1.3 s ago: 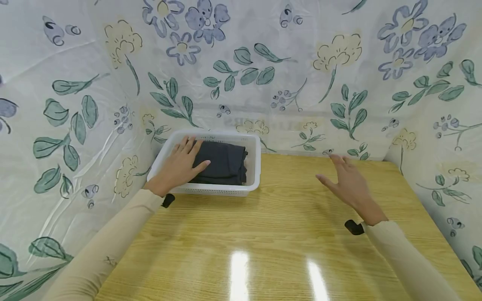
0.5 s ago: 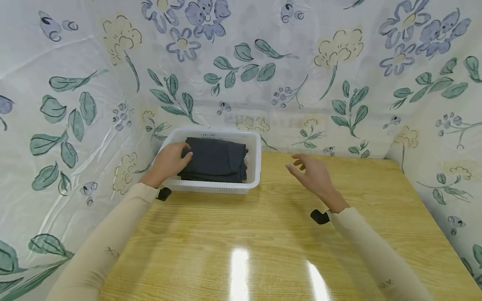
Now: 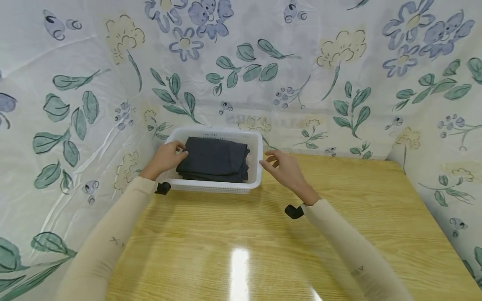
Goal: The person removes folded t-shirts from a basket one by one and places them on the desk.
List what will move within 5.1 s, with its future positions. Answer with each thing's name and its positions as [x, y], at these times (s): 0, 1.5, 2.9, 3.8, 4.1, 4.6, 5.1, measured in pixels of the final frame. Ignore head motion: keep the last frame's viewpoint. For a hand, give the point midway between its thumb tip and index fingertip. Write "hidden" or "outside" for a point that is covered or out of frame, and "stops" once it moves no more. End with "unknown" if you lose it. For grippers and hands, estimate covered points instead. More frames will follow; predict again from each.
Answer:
dark gray folded t-shirt: [215, 157] [212, 157] [212, 154] [226, 146] [233, 147] [250, 145] [270, 146]
left hand: [176, 150] [178, 151] [181, 150] [193, 145] [199, 145] [214, 144] [235, 145]
right hand: [250, 158] [223, 154] [216, 149] [233, 145] [241, 145] [258, 144] [278, 144]

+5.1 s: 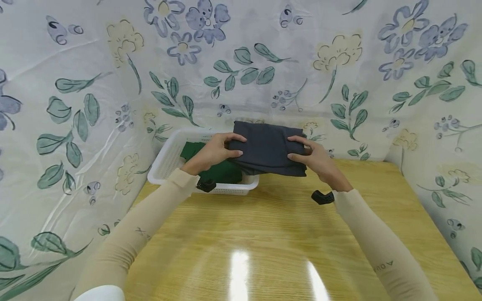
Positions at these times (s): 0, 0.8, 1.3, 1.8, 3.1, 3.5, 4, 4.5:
dark gray folded t-shirt: [267, 148] [293, 155] [298, 159] [297, 164] [296, 171] stops
left hand: [232, 147] [258, 154] [265, 158] [267, 162] [265, 175] [279, 168] [270, 152] [245, 144]
right hand: [275, 147] [300, 154] [303, 158] [300, 162] [296, 167] [300, 162] [291, 151] [275, 149]

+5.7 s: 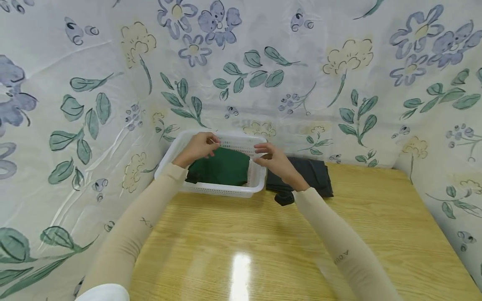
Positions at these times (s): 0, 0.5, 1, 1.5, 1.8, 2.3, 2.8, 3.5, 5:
green folded t-shirt: [219, 166] [219, 166] [219, 166] [216, 163] [216, 164] [215, 164] [215, 163] [217, 164] [222, 154]
left hand: [208, 144] [195, 146] [190, 150] [191, 155] [191, 154] [193, 154] [194, 158] [194, 158] [196, 146]
right hand: [242, 153] [225, 160] [221, 161] [224, 161] [226, 160] [219, 163] [217, 161] [218, 160] [228, 153]

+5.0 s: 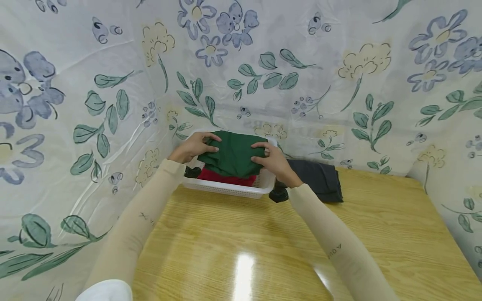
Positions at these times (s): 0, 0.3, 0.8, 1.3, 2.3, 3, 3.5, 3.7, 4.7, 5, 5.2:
green folded t-shirt: [233, 154] [239, 152] [249, 151] [263, 150] [295, 152] [318, 160] [332, 165] [339, 165] [366, 175] [372, 178] [373, 181]
left hand: [208, 145] [212, 144] [222, 142] [235, 142] [267, 143] [289, 151] [305, 155] [312, 157] [340, 169] [346, 173] [348, 176]
right hand: [239, 152] [244, 151] [256, 150] [269, 150] [302, 154] [325, 162] [341, 167] [346, 168] [372, 177] [378, 180] [379, 183]

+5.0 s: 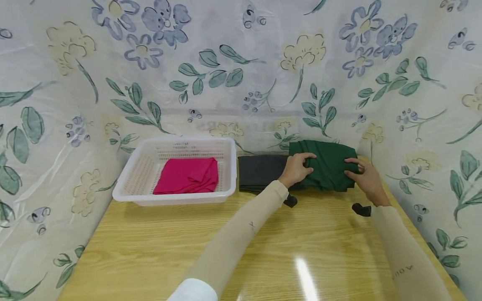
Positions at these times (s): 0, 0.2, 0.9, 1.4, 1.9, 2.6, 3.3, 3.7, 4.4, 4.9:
green folded t-shirt: [324, 165] [326, 168] [322, 175] stops
left hand: [302, 163] [304, 165] [298, 174] [294, 172] [287, 165] [265, 158] [240, 152] [227, 149] [201, 151] [182, 151]
right hand: [331, 165] [332, 168] [328, 173] [330, 168] [319, 161] [295, 157] [268, 155] [255, 156] [229, 160] [209, 163]

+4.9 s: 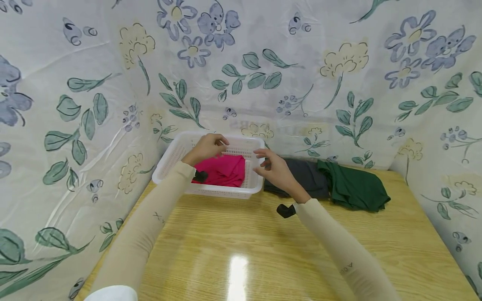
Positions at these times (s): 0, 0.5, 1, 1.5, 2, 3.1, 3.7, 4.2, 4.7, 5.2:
pink folded t-shirt: [218, 170] [218, 170] [218, 170] [218, 170] [216, 170] [213, 171] [213, 166] [217, 160] [224, 158] [237, 158]
left hand: [216, 146] [208, 147] [204, 148] [195, 153] [197, 163] [195, 167] [194, 161] [195, 155] [201, 152] [212, 152]
right hand: [241, 159] [230, 162] [220, 164] [216, 165] [217, 170] [212, 171] [212, 164] [217, 159] [226, 156] [241, 157]

